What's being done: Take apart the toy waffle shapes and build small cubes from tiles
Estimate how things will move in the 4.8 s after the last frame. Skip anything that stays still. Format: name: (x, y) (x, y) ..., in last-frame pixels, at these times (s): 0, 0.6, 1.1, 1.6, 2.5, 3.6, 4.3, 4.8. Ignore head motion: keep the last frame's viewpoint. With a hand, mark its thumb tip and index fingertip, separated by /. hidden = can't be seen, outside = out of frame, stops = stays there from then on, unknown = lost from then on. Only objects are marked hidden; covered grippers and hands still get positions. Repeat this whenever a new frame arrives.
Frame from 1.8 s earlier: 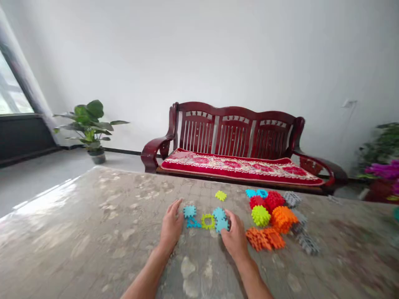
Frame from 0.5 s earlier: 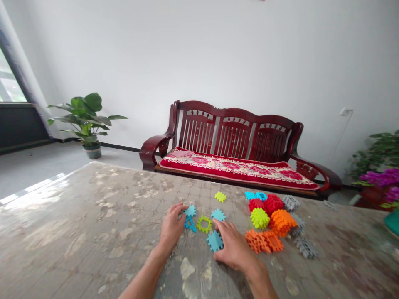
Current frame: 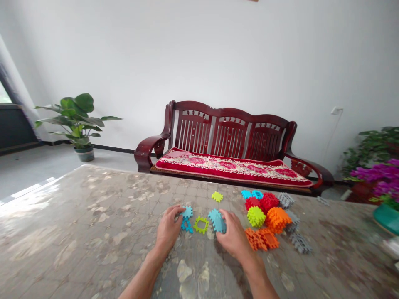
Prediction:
lime green solid waffle tile: (217, 196) (217, 196) (217, 195) (221, 200) (252, 213) (257, 213) stops
left hand: (180, 216)/(185, 211) (180, 215)/(185, 211) (179, 215)/(184, 210) (179, 215)/(184, 210) (180, 214)/(183, 209) (185, 217)/(185, 210) (200, 225)/(202, 220) (220, 225)/(213, 210)
right hand: (221, 231)/(218, 211) (221, 206)/(221, 196) (218, 200)/(220, 191) (223, 204)/(227, 192) (251, 217)/(251, 206) (224, 236)/(216, 230) (225, 241)/(215, 244) (226, 249)/(217, 253)

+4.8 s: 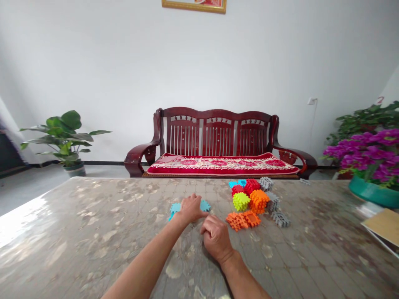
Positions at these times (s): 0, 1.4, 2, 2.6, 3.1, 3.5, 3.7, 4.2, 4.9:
light blue square waffle tile: (176, 208) (176, 208) (181, 204) (185, 201) (223, 199) (225, 203) stops
light blue square waffle tile: (204, 206) (225, 205) stops
light blue square waffle tile: (204, 208) (226, 206) (226, 207) (226, 207) (226, 207) hidden hidden hidden hidden
lime green square frame tile: (189, 215) (189, 215) (189, 215) (189, 215) (189, 215) (189, 215) (189, 215) (189, 215) (199, 217)
blue triangle waffle tile: (171, 217) (171, 217) (171, 217) (171, 217) (171, 217) (171, 217) (171, 217) (180, 218) (187, 208)
left hand: (207, 214)/(201, 202) (222, 210)/(222, 200) (184, 206)/(188, 199) (181, 207)/(183, 199) (221, 204)/(221, 196) (224, 204)/(221, 195) (199, 194)/(197, 193) (174, 226)/(179, 215) (187, 216)/(187, 211)
right hand: (210, 232)/(202, 236) (221, 221)/(215, 223) (220, 221)/(214, 222) (217, 223)/(210, 225) (203, 235)/(195, 237) (203, 233)/(195, 235) (206, 231)/(195, 235) (208, 226)/(196, 221) (205, 222)/(198, 215)

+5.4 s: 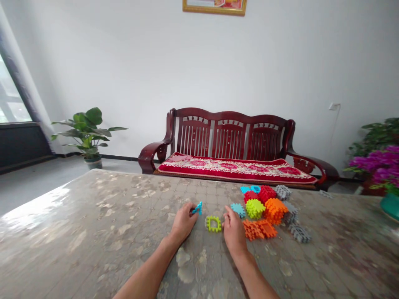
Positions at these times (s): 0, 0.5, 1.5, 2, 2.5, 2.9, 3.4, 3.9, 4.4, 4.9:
lime green square frame tile: (213, 223) (213, 225) (215, 221) (237, 206) (257, 203) (254, 204) stops
blue triangle waffle tile: (198, 208) (197, 209) (199, 215) (198, 215) (197, 214) (197, 214) (202, 218) (205, 226) (208, 224) (209, 221)
left hand: (195, 214)/(196, 214) (191, 214)/(196, 212) (201, 217)/(199, 216) (200, 218)/(199, 212) (200, 218)/(200, 212) (197, 220)/(199, 207) (203, 222)/(202, 218) (204, 228)/(208, 226) (207, 220)/(206, 226) (206, 216)/(202, 225)
right hand: (228, 215)/(224, 207) (212, 230)/(213, 214) (215, 226)/(218, 211) (237, 210)/(240, 196) (261, 205)/(262, 190) (244, 211)/(240, 200) (217, 232)/(212, 213) (214, 228)/(211, 227) (218, 222)/(214, 223) (217, 228)/(213, 216)

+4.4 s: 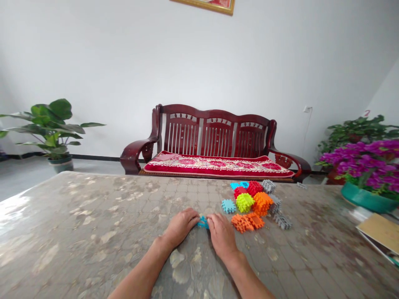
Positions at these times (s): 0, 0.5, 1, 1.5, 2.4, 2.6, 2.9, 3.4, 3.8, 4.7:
blue triangle waffle tile: (203, 222) (204, 220) (210, 216) (206, 219) (200, 229) (199, 228) (199, 228) (199, 228) (206, 214) (208, 199)
left hand: (199, 218)/(199, 224) (199, 214)/(195, 224) (199, 213)/(199, 219) (200, 214)/(202, 217) (201, 220)/(197, 219) (201, 219)/(198, 219) (200, 220)/(199, 218) (186, 204)/(188, 202) (181, 205)/(185, 200) (183, 206)/(186, 202)
right hand: (211, 220)/(207, 220) (210, 225)/(206, 214) (217, 221)/(210, 219) (211, 220)/(208, 221) (208, 231)/(198, 221) (207, 229)/(200, 224) (205, 229)/(200, 225) (206, 231)/(200, 226) (214, 219)/(207, 213) (200, 211)/(196, 209)

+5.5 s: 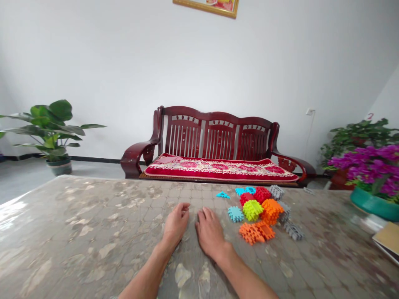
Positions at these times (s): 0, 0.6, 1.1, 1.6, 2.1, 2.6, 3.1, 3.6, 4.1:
bunch of orange waffle tiles: (257, 233) (257, 233) (257, 233) (257, 233) (257, 233) (257, 233) (251, 230) (227, 236) (225, 236)
left hand: (185, 213)/(189, 207) (189, 221)/(190, 210) (187, 235)/(184, 218) unknown
right hand: (198, 222)/(197, 215) (201, 252)/(200, 232) (212, 260)/(210, 238) (215, 256)/(211, 239) (214, 256)/(211, 239) (263, 237)/(254, 226) (265, 230)/(265, 224) (233, 240)/(230, 225) (228, 236)/(226, 222)

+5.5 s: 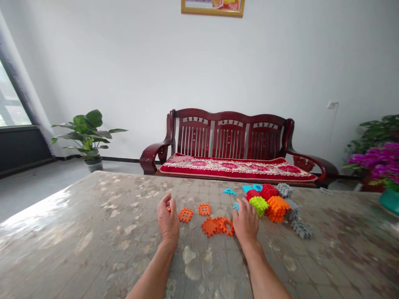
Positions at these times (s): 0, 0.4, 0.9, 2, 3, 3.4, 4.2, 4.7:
light blue square waffle tile: (236, 206) (234, 209) (231, 207) (206, 218) (203, 214) stops
light blue square waffle tile: (236, 208) (234, 211) (231, 210) (219, 206) (219, 212) stops
stack of lime green waffle tiles: (259, 206) (259, 206) (259, 206) (259, 206) (258, 206) (257, 206) (255, 205) (245, 202)
left hand: (171, 199)/(170, 195) (199, 211)/(199, 205) (204, 226)/(211, 223) (203, 215)/(206, 208) (195, 210)/(201, 207) (196, 212)/(202, 209) (195, 212)/(202, 210) (196, 210)/(201, 206)
right hand: (238, 210)/(237, 200) (235, 213)/(235, 205) (229, 209)/(232, 199) (219, 206)/(217, 199) (258, 212)/(266, 207) (254, 212)/(264, 208) (255, 214)/(262, 210) (245, 211)/(251, 202)

